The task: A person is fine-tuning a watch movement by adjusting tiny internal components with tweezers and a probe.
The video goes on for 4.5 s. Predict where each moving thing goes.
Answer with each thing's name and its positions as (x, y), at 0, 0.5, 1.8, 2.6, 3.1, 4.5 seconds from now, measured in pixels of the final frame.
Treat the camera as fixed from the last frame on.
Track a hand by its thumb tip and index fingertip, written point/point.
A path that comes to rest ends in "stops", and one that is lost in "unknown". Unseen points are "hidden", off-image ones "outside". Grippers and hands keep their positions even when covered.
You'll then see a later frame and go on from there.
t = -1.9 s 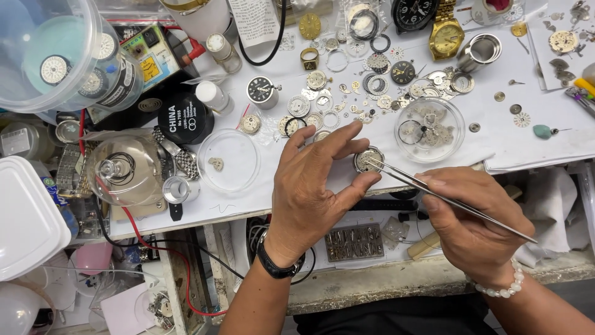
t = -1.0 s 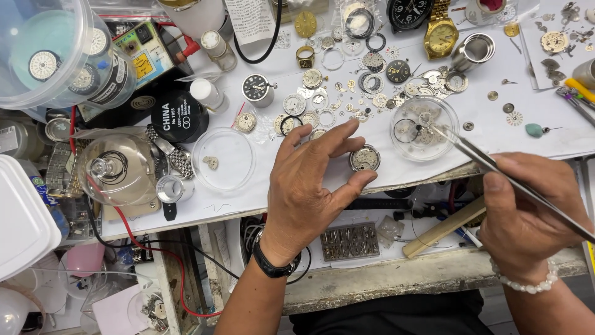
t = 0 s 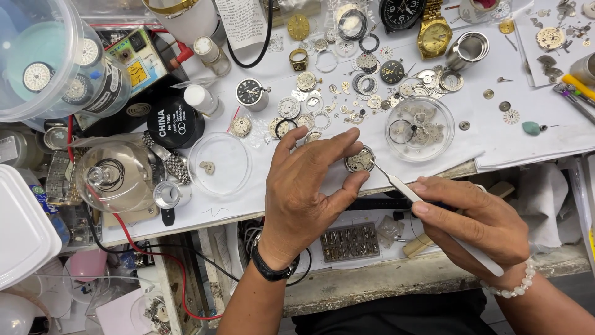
steel tweezers: (437, 219) (426, 218) (453, 233) (417, 229) (482, 203) (463, 222)
watch movement in round metal holder: (359, 160) (359, 160) (357, 160) (357, 162) (347, 153) (348, 153)
small metal watch bridge plate: hidden hidden hidden (361, 168) (382, 171) (386, 173)
left hand: (365, 170)/(352, 136) (367, 170)/(354, 138) (372, 173)/(342, 124) (373, 174)/(339, 123) (353, 163)/(333, 120) (382, 194)/(380, 187)
right hand: (425, 213)/(418, 207) (415, 214)/(411, 210) (427, 221)/(436, 210) (411, 225)/(402, 215) (454, 196)/(457, 187) (420, 200)/(418, 192)

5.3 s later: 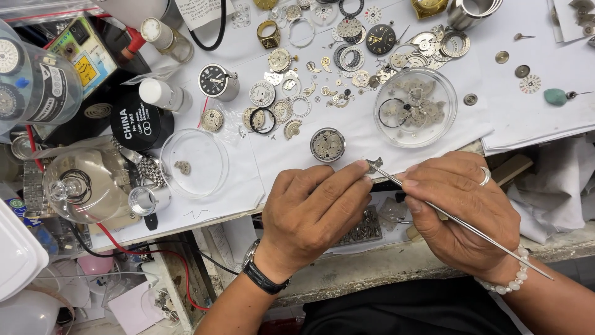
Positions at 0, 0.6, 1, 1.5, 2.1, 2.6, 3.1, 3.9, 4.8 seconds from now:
steel tweezers: (460, 220) (459, 220) (460, 220) (474, 226) (433, 219) (434, 218) (446, 221) (501, 207) (517, 184)
small metal watch bridge plate: (374, 165) (372, 165) (374, 165) (371, 163) (368, 164) (368, 164) (375, 163) (439, 115) hidden
left hand: (367, 186)/(368, 180) (367, 190)/(363, 183) (367, 184)/(365, 183) (368, 196)/(361, 185) (364, 198)/(353, 187) (366, 196)/(355, 187) (374, 213)/(359, 194) (461, 215)/(436, 110) (395, 182)/(339, 106)
right hand: (412, 195)/(406, 184) (412, 195)/(407, 184) (410, 193)/(406, 184) (430, 198)/(430, 189) (414, 202)/(407, 200) (416, 201)/(408, 199) (424, 204)/(419, 199) (475, 177)/(470, 172) (497, 146)/(489, 144)

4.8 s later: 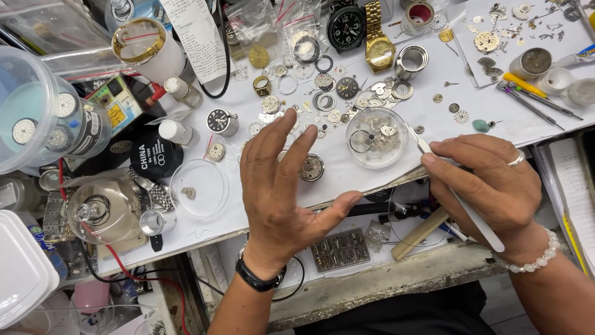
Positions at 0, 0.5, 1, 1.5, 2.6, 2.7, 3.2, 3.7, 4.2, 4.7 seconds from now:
steel tweezers: (453, 187) (455, 199) (382, 226) (367, 227) (417, 216) (437, 205) (387, 212) (381, 212) (451, 192) (387, 211)
left hand: (360, 189)/(312, 132) (333, 174)/(281, 135) (324, 175)/(268, 136) (325, 177)/(265, 136) (330, 179)/(266, 136) stops
right hand: (436, 160)/(427, 158) (423, 178)/(428, 167) (359, 212)/(359, 204) (355, 216)/(343, 209) (393, 192)/(394, 193) (411, 186)/(416, 182) (358, 200)/(363, 192) (352, 199)/(357, 193) (422, 171)/(430, 164) (358, 200)/(364, 191)

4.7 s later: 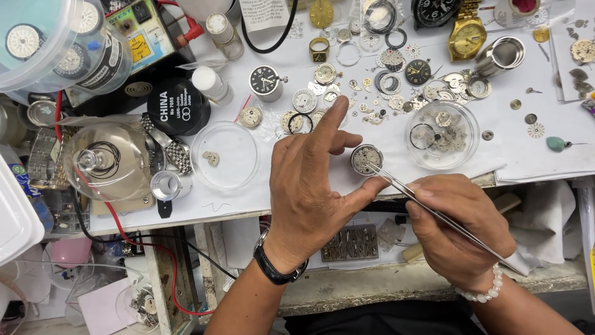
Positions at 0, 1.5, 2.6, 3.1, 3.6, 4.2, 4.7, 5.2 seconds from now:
steel tweezers: (446, 220) (463, 222) (503, 223) (490, 234) (475, 234) (453, 233) (464, 237) (510, 242)
right hand: (411, 201)/(423, 193) (435, 210)/(448, 206) (470, 198)/(483, 196) (447, 206)/(463, 197) (436, 210)/(449, 203) (420, 209)/(432, 203) (432, 206)/(442, 204) (466, 208)/(485, 201)

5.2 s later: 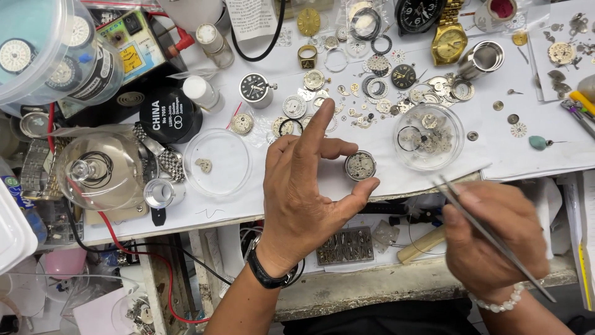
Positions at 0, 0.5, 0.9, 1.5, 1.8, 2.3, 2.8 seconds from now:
steel tweezers: (495, 239) (434, 225) (451, 223) (463, 280) (452, 304) (478, 281) (438, 251)
tiny watch gear wheel: hidden (364, 165) (374, 162) (392, 202) (370, 224) (387, 228) (402, 232)
left hand: (376, 176)/(325, 113) (369, 172)/(331, 117) (367, 173)/(335, 118) (384, 230)/(364, 185) (369, 232)/(368, 221) (393, 251)/(396, 246) (404, 237)/(402, 231)
right hand: (452, 207)/(469, 200) (407, 205)/(413, 200) (418, 203)/(430, 198) (443, 263)/(447, 258) (430, 290)/(437, 281) (459, 272)/(435, 253) (400, 240)/(410, 230)

